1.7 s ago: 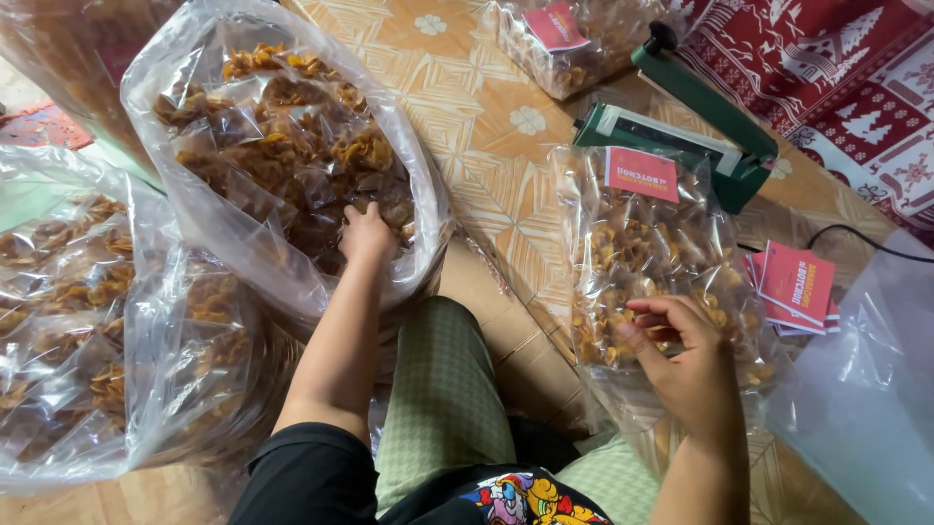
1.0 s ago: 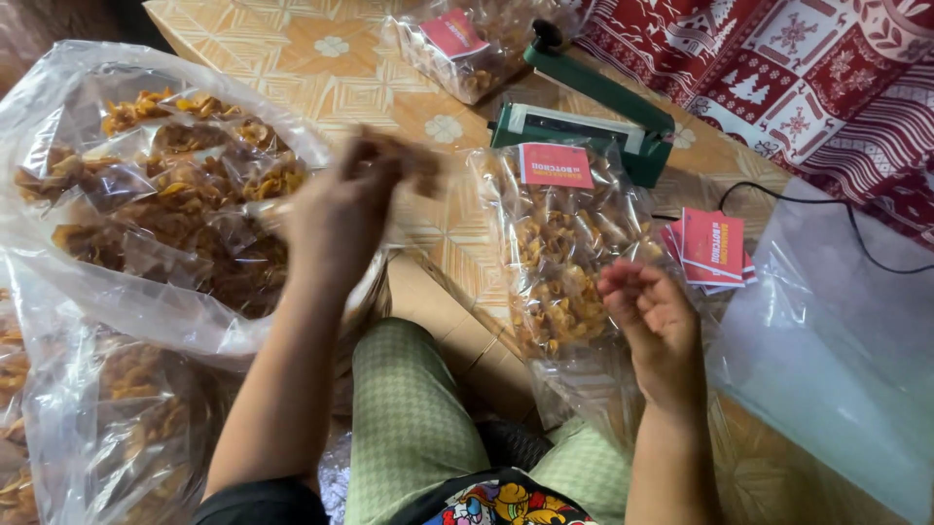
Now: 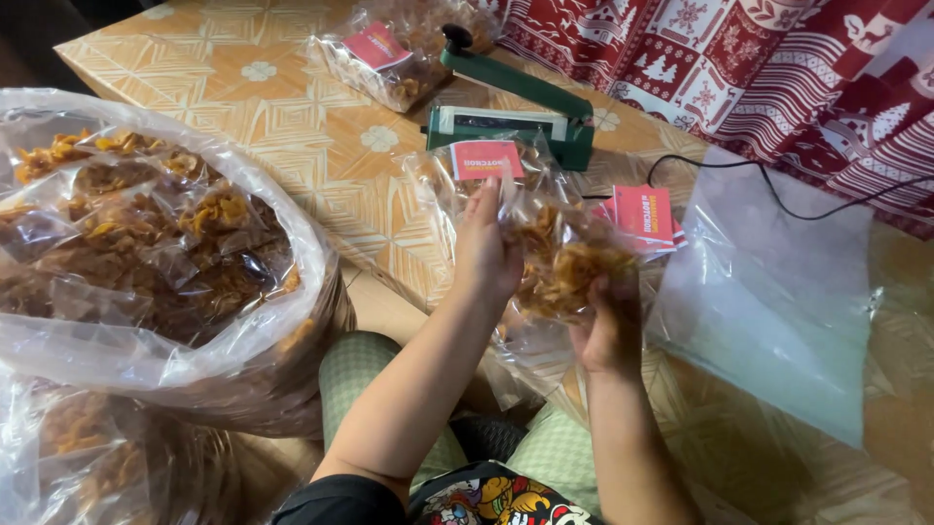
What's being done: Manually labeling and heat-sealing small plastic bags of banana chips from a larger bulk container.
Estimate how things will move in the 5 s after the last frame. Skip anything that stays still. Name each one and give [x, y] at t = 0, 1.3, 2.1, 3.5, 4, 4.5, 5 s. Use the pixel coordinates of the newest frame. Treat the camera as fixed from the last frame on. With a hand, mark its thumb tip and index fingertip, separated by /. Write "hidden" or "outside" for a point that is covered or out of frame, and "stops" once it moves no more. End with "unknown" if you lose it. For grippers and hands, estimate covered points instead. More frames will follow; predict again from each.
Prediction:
large clear bag of chip packets with pink label: [504, 233] [504, 233] [538, 260] stops
small packet of banana chips: [591, 274] [696, 439] [612, 349] [592, 340] [588, 341] [587, 332] hidden
small packet of banana chips: [543, 262] [595, 433] [553, 331] [540, 329] [541, 329] [541, 329] hidden
left hand: [487, 177]/[495, 188] [616, 448]/[574, 423] [567, 357]/[562, 306] [525, 393]/[555, 329] [527, 386]/[513, 354] [583, 418]/[589, 408] [536, 382]/[567, 364]
right hand: [606, 280]/[610, 246] [706, 413]/[696, 383] [607, 361]/[626, 340] [566, 354]/[592, 312] [556, 349]/[589, 310] [562, 344]/[589, 305] [593, 370]/[595, 349]

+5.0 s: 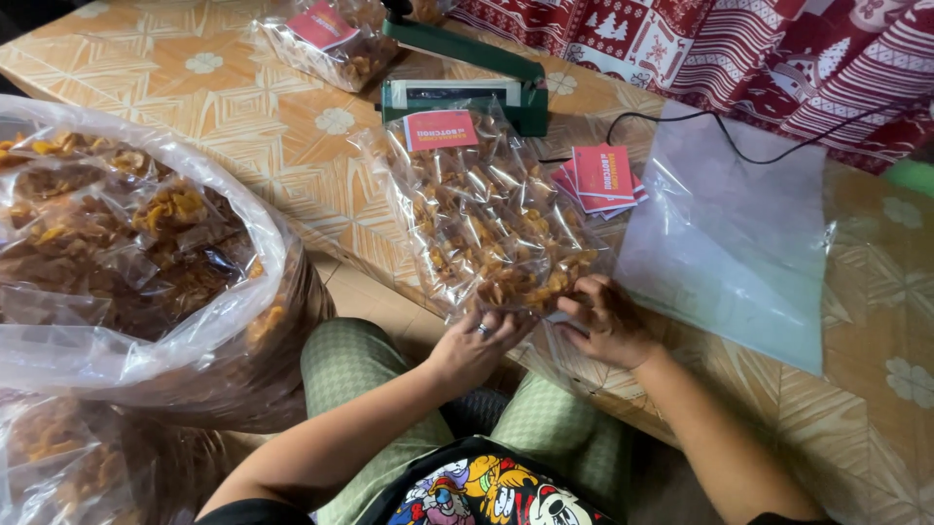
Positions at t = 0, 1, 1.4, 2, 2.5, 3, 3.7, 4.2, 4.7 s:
large clear bag of chip packets with pink label: [489, 219] [471, 190] [466, 93] [510, 67] [524, 117] [507, 138] [501, 141] [517, 140] [519, 140]
left hand: [503, 339]/[530, 317] [441, 256]/[483, 248] [385, 115]/[380, 77] outside [444, 51]/outside [433, 98]/[388, 45] outside [531, 72]/[498, 44] [530, 75]/[510, 39]
right hand: [559, 322]/[558, 301] [578, 235]/[532, 230] [607, 95]/[569, 72] outside [651, 54]/outside [572, 124]/[546, 55] [571, 108]/[561, 71] [589, 100]/[576, 34] [606, 79]/[636, 72]

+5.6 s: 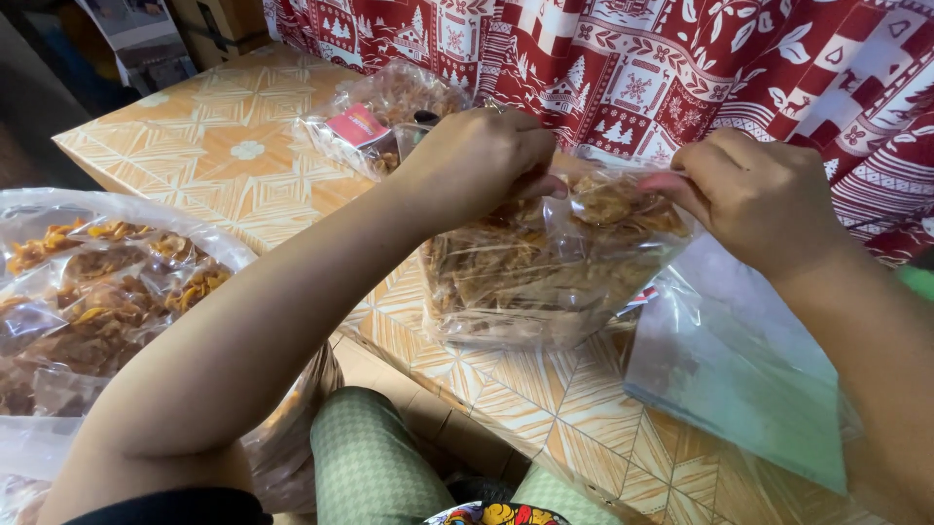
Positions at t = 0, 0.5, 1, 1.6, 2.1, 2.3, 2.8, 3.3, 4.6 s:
large clear bag of chip packets with pink label: [547, 260] [548, 256] [547, 251] [550, 264] [542, 293] [505, 275] [408, 234] [377, 242] [447, 254]
green heat sealer: [492, 164] [492, 164] [492, 164] [492, 164] [492, 164] [492, 164] [492, 164] [492, 164] [455, 140]
left hand: [559, 182]/[525, 164] [503, 196]/[495, 164] [494, 205]/[453, 177] [487, 209]/[471, 186] [473, 180]/[459, 177] [429, 163]/[417, 155] [311, 195]/[309, 194] [280, 202]/[278, 203] [408, 171]/[410, 170]
right hand: [649, 180]/[688, 167] [654, 178]/[703, 188] [653, 184]/[715, 196] [649, 230]/[703, 214] [648, 182]/[692, 171] [584, 145]/[609, 135] [421, 123]/[422, 127] [349, 122]/[367, 150] [462, 133]/[483, 160]

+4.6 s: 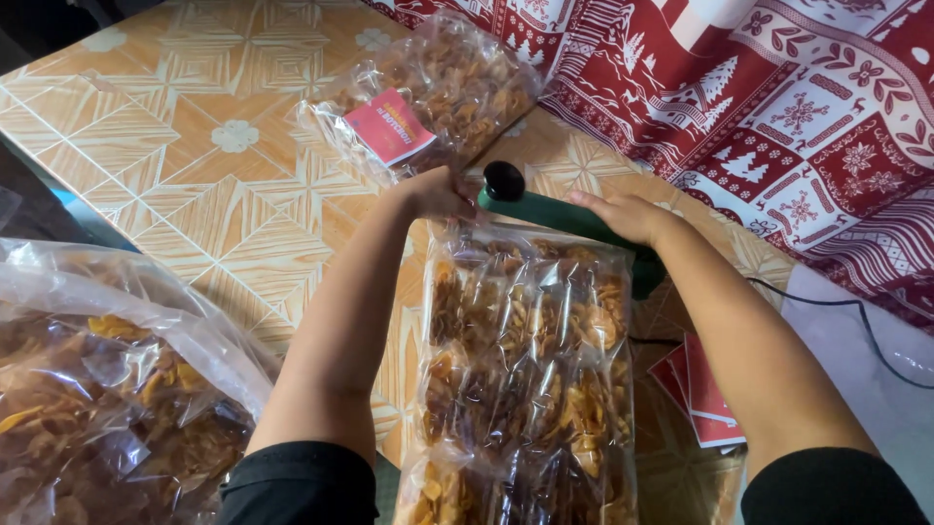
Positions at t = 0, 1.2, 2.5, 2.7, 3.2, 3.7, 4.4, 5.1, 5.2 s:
large clear bag of chip packets with pink label: [525, 372] [533, 390] [533, 390] [533, 390] [533, 390] [540, 384] [528, 419] [565, 517] outside
green heat sealer: [569, 226] [548, 230] [547, 226] [550, 225] [549, 225] [569, 227] [575, 247] [586, 270] [586, 270]
left hand: [476, 221]/[478, 217] [522, 159]/[518, 159] [499, 136]/[506, 123] [497, 136]/[505, 121] [496, 135]/[505, 121] [507, 147]/[506, 124] [541, 137]/[546, 119] outside/[436, 472] outside/[458, 504]
right hand: [572, 194]/[587, 219] [567, 206]/[585, 214] [571, 207]/[585, 221] [573, 206]/[585, 221] [573, 206]/[585, 219] [639, 348]/[664, 311] [606, 467]/[627, 398] outside/[696, 502] outside

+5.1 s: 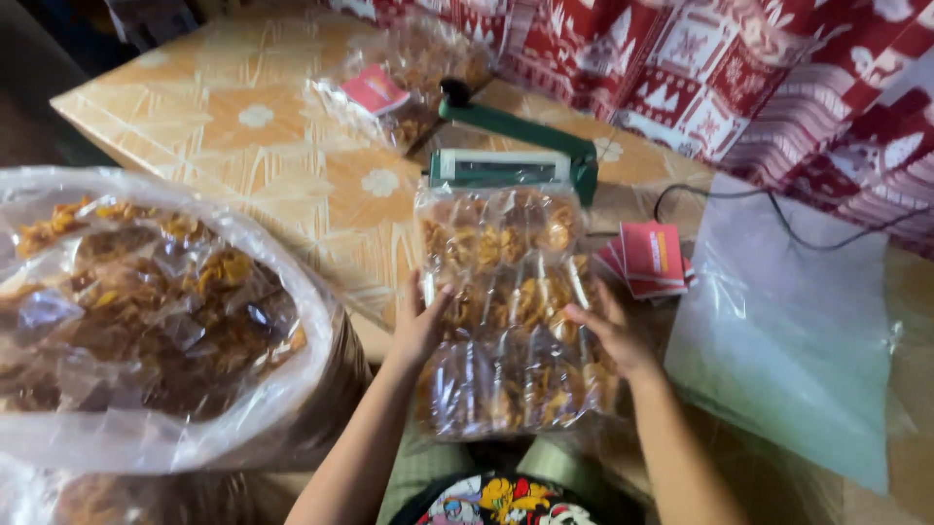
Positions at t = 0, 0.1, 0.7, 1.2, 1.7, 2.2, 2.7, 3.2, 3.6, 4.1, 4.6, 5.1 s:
large clear bag of chip packets with pink label: [511, 309] [530, 329] [546, 358] [547, 347] [553, 348] [547, 349] [544, 347] [542, 345] [541, 346] [540, 348] [550, 348] [551, 352]
left hand: [455, 284]/[415, 268] [475, 301]/[432, 285] [566, 306]/[561, 263] [559, 294]/[547, 268] [554, 296]/[548, 268] [554, 299]/[549, 269] [556, 261]/[549, 228] [550, 264]/[540, 232] [551, 262]/[540, 230] [551, 263]/[540, 231] [543, 255]/[540, 215] [562, 353]/[558, 311]
right hand: [566, 305]/[593, 277] [584, 321]/[604, 286] [573, 302]/[568, 269] [564, 292]/[557, 263] [566, 289]/[560, 263] [563, 293]/[558, 264] [563, 256]/[557, 229] [556, 263]/[550, 232] [558, 262]/[551, 231] [557, 264]/[549, 233] [567, 250]/[563, 226] [570, 339]/[564, 301]

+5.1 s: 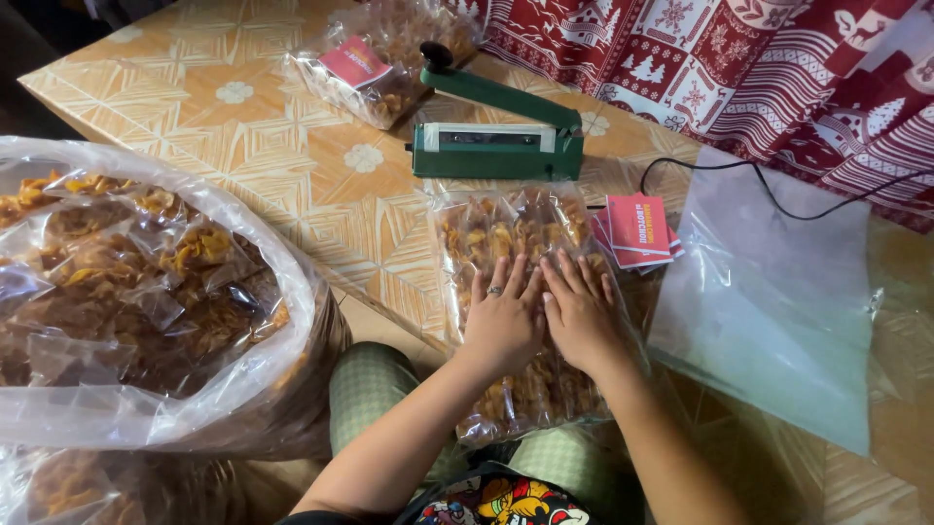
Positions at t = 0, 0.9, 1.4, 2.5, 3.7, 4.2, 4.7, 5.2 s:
large clear bag of chip packets with pink label: [533, 314] [532, 303] [526, 305] [535, 308] [616, 182] [583, 178] [594, 193] [591, 191]
left hand: [542, 310]/[538, 270] [541, 306]/[536, 268] [542, 286]/[541, 256] [447, 191]/[439, 199] [644, 98]/[636, 102] [787, 103]/[760, 89] [506, 30]/outside [468, 37]/[463, 33]
right hand: [551, 298]/[545, 261] [550, 298]/[543, 260] [553, 284]/[540, 251] [565, 281]/[607, 256] [537, 194]/[668, 110] [683, 141]/[715, 123] [717, 125]/[739, 102] [825, 108]/[826, 91]

